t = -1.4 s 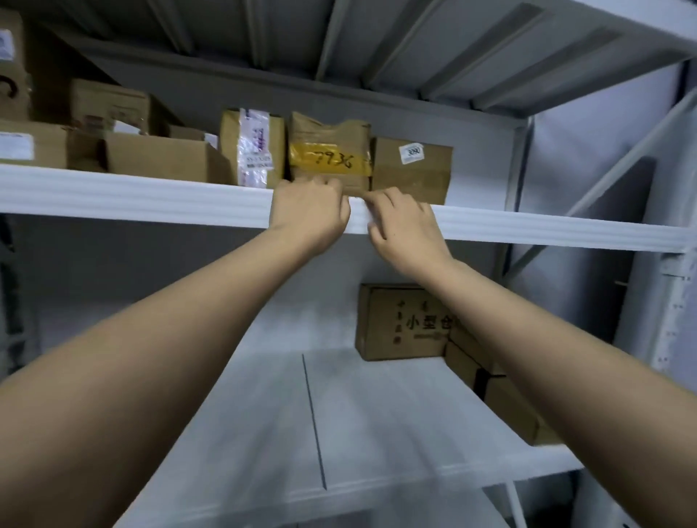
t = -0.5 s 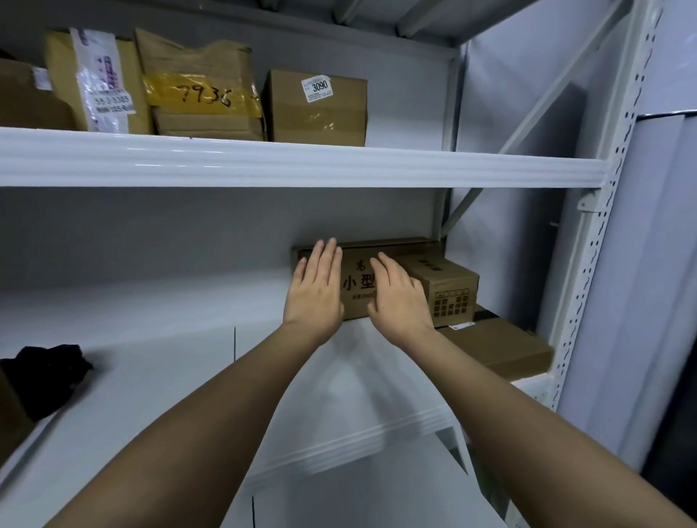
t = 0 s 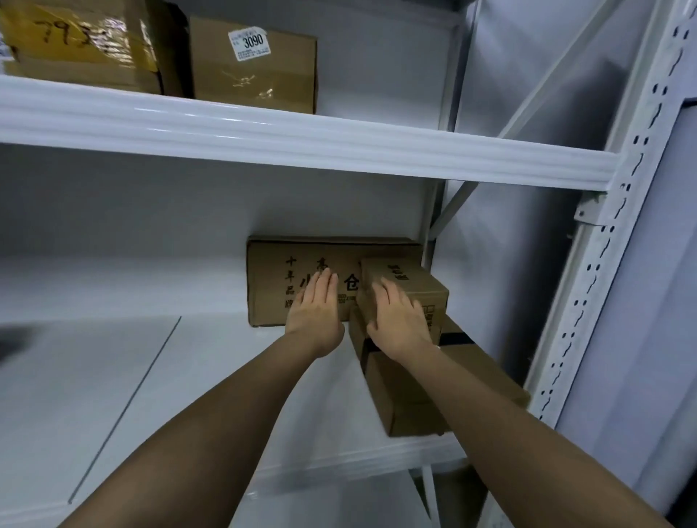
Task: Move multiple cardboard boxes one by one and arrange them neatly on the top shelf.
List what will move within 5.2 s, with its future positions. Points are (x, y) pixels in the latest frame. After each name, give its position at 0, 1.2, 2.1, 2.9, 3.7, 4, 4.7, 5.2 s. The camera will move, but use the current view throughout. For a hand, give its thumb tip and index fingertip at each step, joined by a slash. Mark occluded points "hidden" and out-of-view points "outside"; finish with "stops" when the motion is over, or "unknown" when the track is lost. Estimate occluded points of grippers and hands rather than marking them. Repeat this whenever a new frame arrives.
small cardboard box with printed checklist: (405, 294) (413, 282) (397, 303) (414, 297) (420, 342) (413, 342) (419, 318) (406, 329)
left hand: (339, 311)/(332, 267) (416, 318)/(401, 301) (379, 324)/(382, 330) (353, 320)/(387, 327) (384, 327)/(371, 310) (375, 324)/(362, 316) (388, 327)/(362, 332) (356, 323)/(357, 333)
right hand: (369, 313)/(375, 275) (443, 317)/(453, 294) (466, 322)/(456, 308) (476, 324)/(455, 321) (501, 323)/(444, 337) (477, 328)/(435, 340) (454, 328)/(470, 319) (488, 312)/(493, 314)

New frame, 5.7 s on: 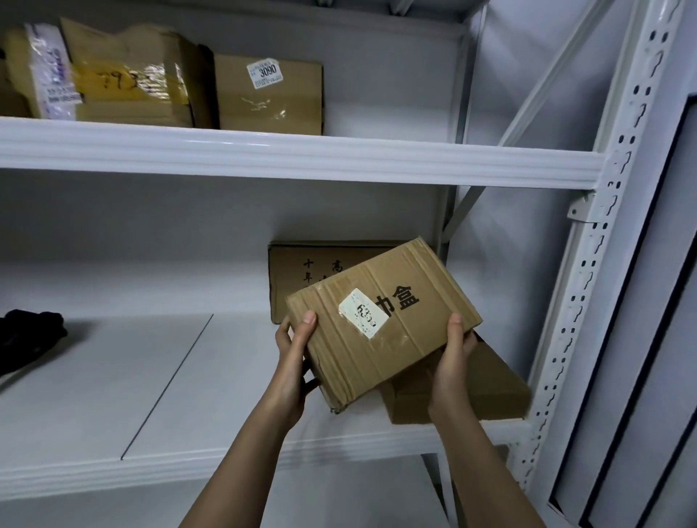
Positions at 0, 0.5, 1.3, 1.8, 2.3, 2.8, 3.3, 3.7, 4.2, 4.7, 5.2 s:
small cardboard box with printed checklist: (382, 321) (312, 320) (412, 120) (422, 1) (402, 33) (384, 94) (363, 105) (357, 111) (353, 110) (349, 113) (351, 107)
left hand: (310, 315)/(303, 307) (188, 282)/(239, 297) outside/(280, 34) (261, 8)/outside (324, 67)/(337, 48) (345, 108)/(344, 97) (336, 137)/(334, 142) (336, 135)/(335, 149) (331, 135)/(333, 148) (330, 135)/(332, 150) (329, 132)/(325, 140)
right hand: (453, 313)/(460, 317) (393, 346)/(393, 325) (573, 118)/(574, 133) outside (381, 20)/outside (352, 81)/(424, 45) (361, 118)/(391, 88) (367, 129)/(390, 98) (366, 144)/(373, 117) (374, 149)/(375, 128) (357, 143)/(365, 154)

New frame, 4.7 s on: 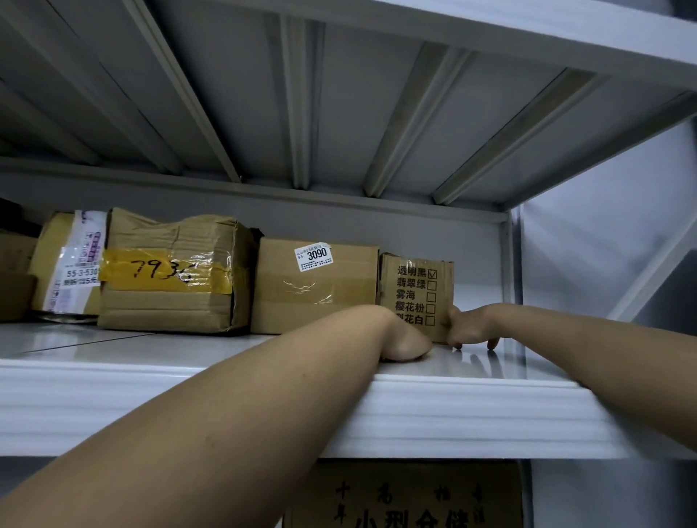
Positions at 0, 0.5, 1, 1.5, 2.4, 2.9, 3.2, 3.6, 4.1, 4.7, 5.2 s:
left hand: (419, 341)/(415, 355) (419, 338)/(402, 340) (461, 342)/(426, 350) (555, 521)/(516, 394) outside outside outside outside outside outside unknown
right hand: (455, 345)/(446, 315) (443, 343)/(451, 356) (494, 348)/(483, 358) outside/(595, 423) outside outside outside outside outside outside outside

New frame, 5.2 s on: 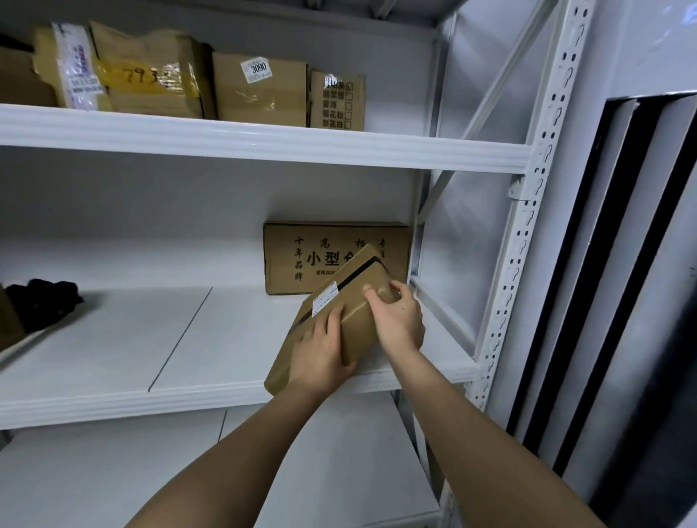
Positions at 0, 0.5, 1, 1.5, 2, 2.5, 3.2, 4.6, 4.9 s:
flat cardboard box with black tape stripe: (331, 318) (269, 312) (296, 313) (277, 325) (283, 291) (273, 277) (285, 292) (294, 297) (318, 296)
left hand: (359, 355)/(337, 301) (272, 296)/(245, 282) (212, 278)/(228, 285) (173, 288)/(201, 299) (215, 281)/(202, 278) (276, 251)/(274, 260) (299, 260)/(295, 271) (277, 237)/(244, 257) (293, 227)/(263, 233)
right hand: (369, 283)/(390, 279) (315, 280)/(328, 273) (346, 296)/(376, 277) (374, 296)/(368, 308) (372, 278)/(378, 279) (305, 280)/(354, 256) (285, 313)/(311, 262) (352, 314)/(351, 329) (382, 314)/(359, 329)

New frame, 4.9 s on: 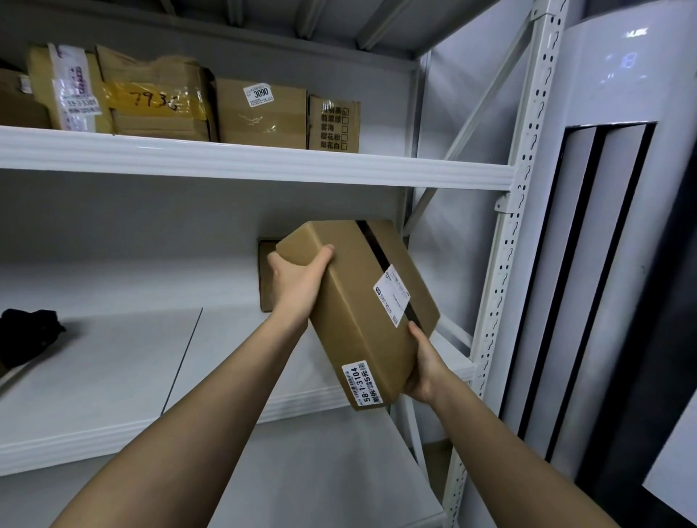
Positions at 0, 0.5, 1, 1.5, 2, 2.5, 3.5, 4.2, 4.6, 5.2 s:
flat cardboard box with black tape stripe: (359, 307) (375, 291) (439, 236) (439, 122) (389, 37) (430, 32) (408, 87) (392, 98) stops
left hand: (331, 243)/(295, 251) (357, 221)/(319, 214) (421, 160)/(383, 145) (415, 166)/(378, 137) (397, 64)/(348, 53) (407, 61)/(391, 27) (425, 122)/(405, 111) (391, 148)/(386, 141) (392, 150)/(387, 153) (385, 148)/(383, 152)
right hand: (406, 321)/(383, 336) (423, 316)/(397, 324) (471, 291)/(456, 300) (484, 185)/(472, 209) (415, 84)/(431, 89) (427, 65)/(412, 80) (431, 109)/(425, 113) (409, 127)/(404, 130) (403, 138)/(405, 133) (415, 146)/(410, 137)

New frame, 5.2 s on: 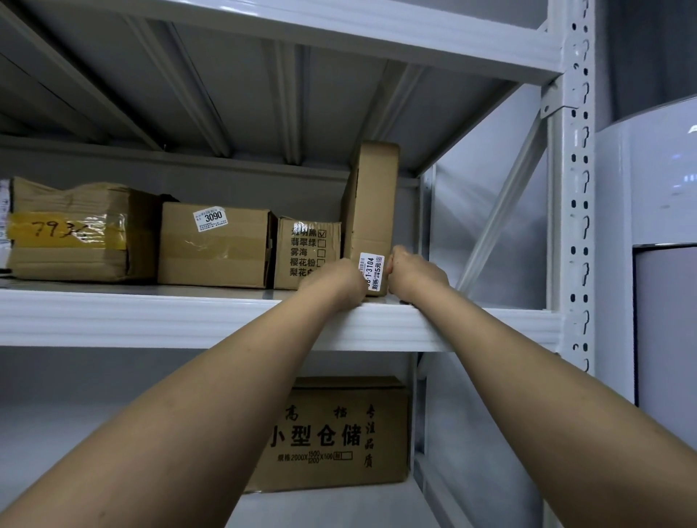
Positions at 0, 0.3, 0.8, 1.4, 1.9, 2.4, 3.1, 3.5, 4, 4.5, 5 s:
long cardboard box with large Chinese characters: (310, 434) (310, 434) (310, 434) (310, 434) (310, 434) (310, 434) (310, 430) (310, 430) (309, 431) (307, 433) (288, 467)
left hand: (344, 282)/(346, 286) (347, 278)/(344, 284) (363, 355)/(366, 311) (280, 498)/(289, 438) (234, 468)/(236, 421) (226, 457)/(223, 412) (251, 429)/(240, 384) (286, 433)/(287, 373) (295, 425)/(292, 375) (326, 434)/(328, 379) (296, 503)/(300, 428)
right hand: (397, 276)/(393, 264) (406, 274)/(404, 283) (410, 365)/(406, 319) (343, 496)/(340, 444) (290, 472)/(297, 428) (285, 439)/(293, 402) (287, 413)/(290, 382) (296, 419)/(305, 372) (328, 420)/(336, 379) (344, 414)/(348, 403) (393, 425)/(419, 433)

